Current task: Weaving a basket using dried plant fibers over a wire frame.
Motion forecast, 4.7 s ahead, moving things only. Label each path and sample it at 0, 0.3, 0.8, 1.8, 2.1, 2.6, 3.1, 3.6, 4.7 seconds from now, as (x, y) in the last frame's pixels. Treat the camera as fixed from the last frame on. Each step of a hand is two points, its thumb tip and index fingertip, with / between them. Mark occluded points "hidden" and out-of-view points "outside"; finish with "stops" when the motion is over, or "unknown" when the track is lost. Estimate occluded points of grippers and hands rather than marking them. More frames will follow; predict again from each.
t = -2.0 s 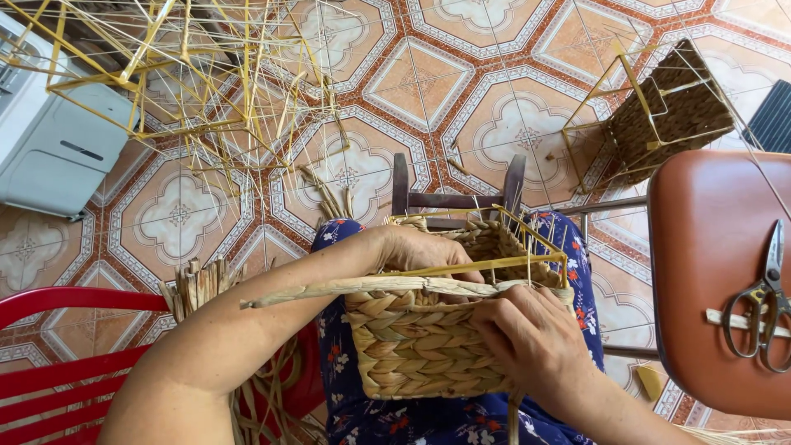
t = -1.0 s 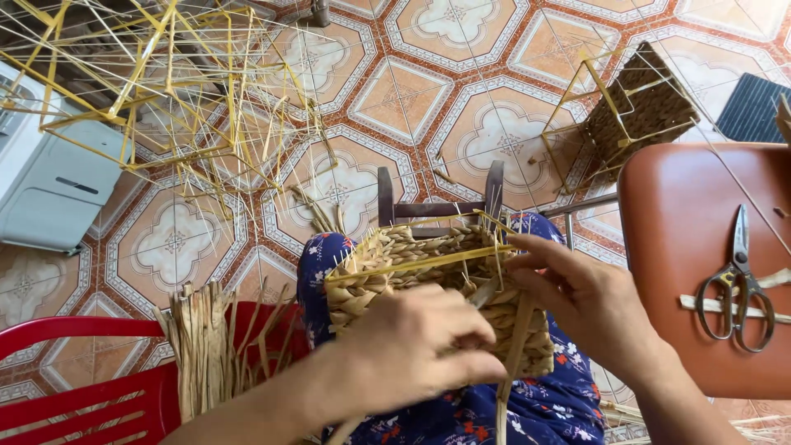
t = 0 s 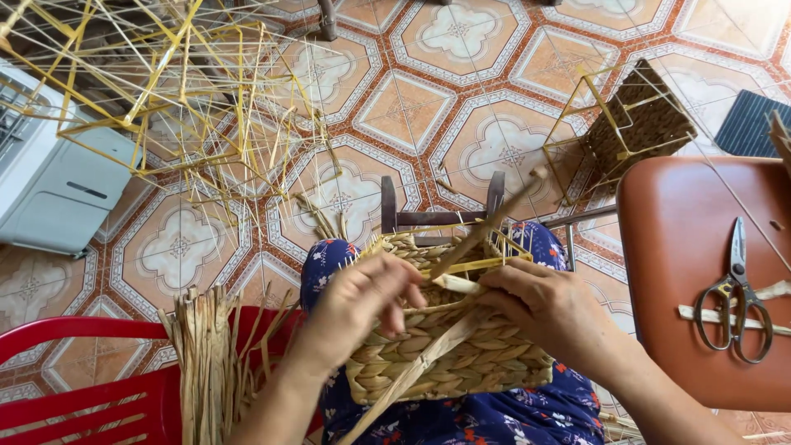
woven basket on yellow wire frame: (445, 315) (438, 311) (441, 312) (445, 312) (443, 312) (440, 306) (433, 295) (440, 298) (445, 290)
short dried fiber strand: (484, 230) (455, 183) hidden hidden (452, 285) (408, 305) (394, 392) (469, 298) (392, 270)
dried fiber strand: (414, 371) (425, 365) (445, 355) (445, 355) (445, 355) (445, 355) (522, 338) (575, 274) (544, 321)
left hand: (398, 274)/(422, 291) (471, 347)/(463, 336) (485, 280)/(479, 264) (456, 295)/(444, 279) (448, 298)/(432, 294) (361, 311)/(346, 324) (462, 323)/(451, 321) (474, 299)/(452, 296) (458, 290)/(460, 274)
right hand: (487, 301)/(483, 284) (491, 297)/(493, 275) (520, 277)/(500, 256) (476, 262)/(468, 260) (466, 271)/(454, 269) (491, 295)/(491, 237) (480, 330)/(469, 298) (531, 285)/(523, 277) (508, 296)/(491, 267)

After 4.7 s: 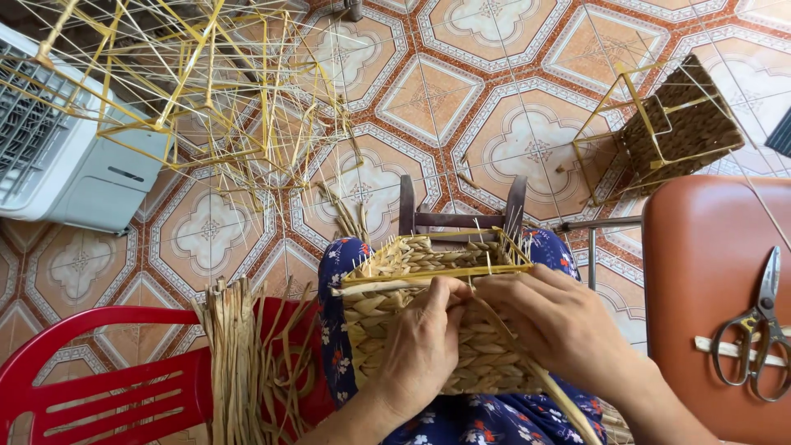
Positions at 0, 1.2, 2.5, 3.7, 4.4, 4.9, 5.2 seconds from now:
woven basket on yellow wire frame: (442, 311) (431, 321) (428, 320) (428, 325) stops
short dried fiber strand: (389, 287) hidden hidden (528, 304) (528, 303) (570, 317) (564, 347)
dried fiber strand: (538, 371) (524, 382) (438, 375) (516, 384) (523, 385) (512, 363) (543, 310)
left hand: (457, 310)/(460, 293) (460, 319)/(464, 307) (468, 321)/(464, 312) (475, 317)/(477, 308) (494, 307)/(504, 288) (490, 286)/(485, 283) (512, 330)/(504, 299)
right hand: (507, 323)/(490, 292) (486, 320)/(496, 301) (481, 305)/(493, 297) (531, 349)/(518, 334) (539, 314)/(550, 287) (536, 392)/(545, 364) (587, 321)/(568, 293)

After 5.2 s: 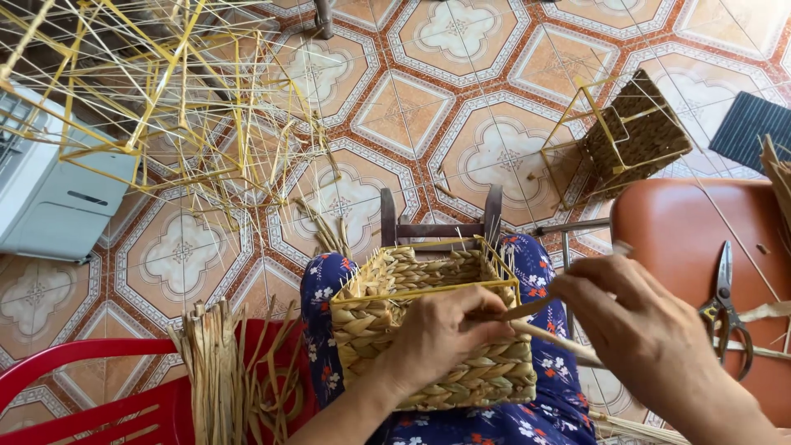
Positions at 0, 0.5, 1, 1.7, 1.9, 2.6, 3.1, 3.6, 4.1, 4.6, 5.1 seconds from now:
woven basket on yellow wire frame: (431, 328) (428, 325) (430, 328) (429, 331) (432, 326) (431, 326) (401, 296) (459, 271) (461, 288) (440, 296) (434, 300)
short dried fiber strand: (556, 341) (551, 372) (568, 337) (565, 341) (569, 348) (570, 302) (455, 239) (392, 263) (389, 291) (373, 282) (368, 288)
dried fiber strand: (538, 305) (503, 317) (500, 302) (546, 301) (551, 312) (536, 292) (454, 301) (379, 309) (377, 320) (367, 323) (368, 329)
left hand: (506, 328)/(496, 299) (511, 345)/(482, 333) (496, 318)/(473, 323) (478, 296)/(476, 287) (472, 292)/(469, 271) (507, 302)/(511, 295) (419, 239)/(414, 232) (342, 280)/(346, 265) (353, 295)/(349, 286) (343, 291)/(342, 286) (354, 288)/(361, 283)
right hand: (576, 315)/(558, 290) (533, 303)/(529, 290) (506, 301)/(503, 305) (576, 298)/(581, 292) (596, 323)/(600, 317) (569, 289)/(559, 281) (549, 265)/(540, 253) (571, 290)/(568, 272) (569, 313)/(576, 296) (396, 301)/(381, 279) (362, 303)/(355, 285)

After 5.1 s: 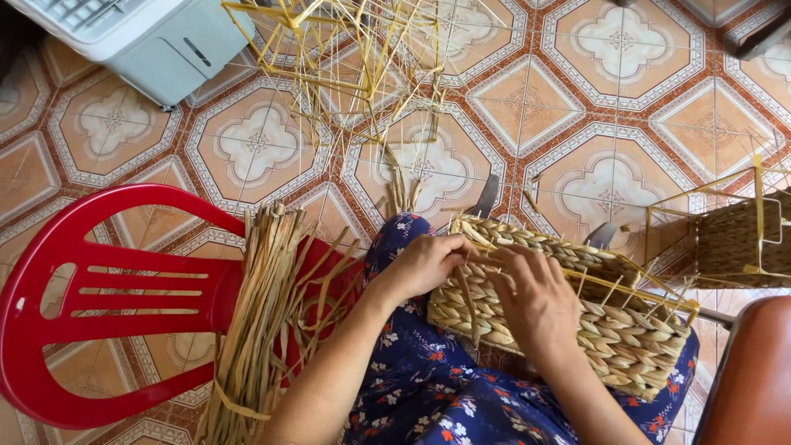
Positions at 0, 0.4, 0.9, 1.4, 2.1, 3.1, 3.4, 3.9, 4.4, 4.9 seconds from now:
short dried fiber strand: (488, 262) (489, 267) (503, 276) (503, 278) hidden hidden hidden hidden hidden hidden
dried fiber strand: (467, 300) (474, 300) (474, 300) (474, 300) (481, 297) (475, 312) (480, 313) hidden hidden hidden
long dried fiber strand: hidden hidden (253, 308) (256, 302) (659, 379) (612, 339) (617, 343) (624, 370) (542, 353) (542, 353)
left hand: (463, 255)/(472, 253) (435, 237)/(443, 230) (277, 260)/(267, 260) (286, 248)/(288, 246) (457, 258)/(457, 249) (458, 270)/(459, 266) (466, 252)/(464, 245) (475, 255)/(473, 253) (490, 264)/(497, 256) (492, 256)/(495, 260)
right hand: (487, 275)/(490, 255) (505, 284)/(507, 274) (539, 307)/(534, 294) (552, 304)/(550, 289) (735, 362)/(726, 340) (470, 262)/(479, 250) (490, 288)/(488, 260) (501, 265)/(500, 245) (527, 278)/(539, 271) (533, 298)/(538, 292)

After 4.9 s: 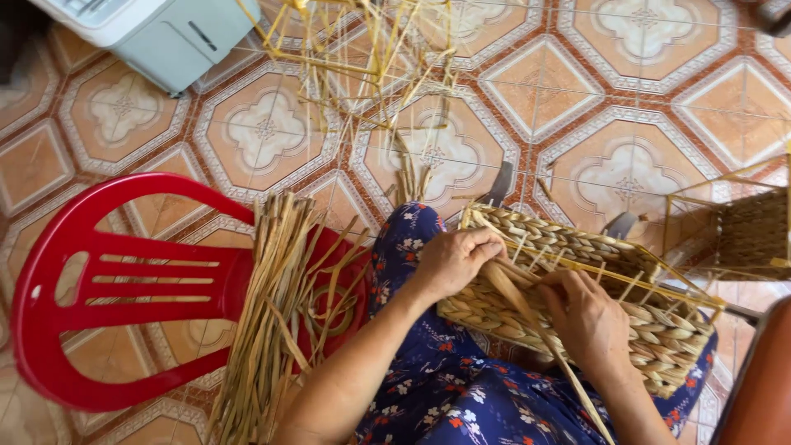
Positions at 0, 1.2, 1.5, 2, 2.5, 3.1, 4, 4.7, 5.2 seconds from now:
long dried fiber strand: (550, 346) (554, 345) (558, 346) (562, 350) (545, 347) (611, 362) (672, 316) (586, 397) (628, 372)
long dried fiber strand: hidden (499, 283) (659, 318) (645, 316) (654, 298) (664, 307) (523, 299) (537, 359) (512, 294)
left hand: (500, 248)/(502, 253) (476, 274)/(480, 267) (480, 253)/(479, 244) (492, 258)/(489, 252) (481, 269)/(483, 264) (493, 245)/(490, 237) (494, 258)/(499, 250) (504, 264)/(517, 261) (516, 256)/(515, 246)
right hand: (541, 290)/(546, 284) (561, 293)/(557, 276) (766, 304)/(760, 301) (537, 281)/(538, 268) (499, 257)/(503, 245) (512, 289)/(523, 265) (524, 282)/(524, 266) (528, 291)/(536, 258) (509, 304)/(531, 287)

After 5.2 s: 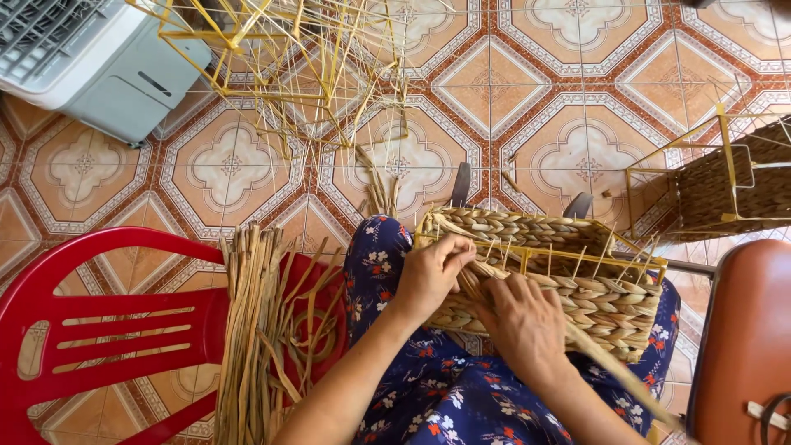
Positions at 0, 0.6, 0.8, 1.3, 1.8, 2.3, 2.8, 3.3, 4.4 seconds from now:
long dried fiber strand: (593, 352) (560, 199) (581, 207) (617, 289) (613, 300) (639, 327) (652, 395) (537, 343) (661, 350)
long dried fiber strand: (476, 293) (646, 353) (610, 354) (539, 356) (548, 357) (665, 353) (652, 185) (653, 246) (673, 362)
left hand: (474, 255)/(472, 245) (480, 256)/(472, 253) (469, 257)/(472, 249) (490, 260)/(489, 261) (485, 254)/(490, 244) (492, 254)/(490, 249) (492, 264)/(485, 261) (501, 264)/(500, 262) (509, 259)/(506, 250)
right hand: (475, 303)/(493, 283) (502, 276)/(501, 259) (491, 265)/(502, 261) (524, 289)/(533, 252) (559, 307)/(564, 297) (516, 307)/(515, 295) (511, 278)/(516, 266) (518, 286)/(528, 263) (533, 294)/(536, 279)

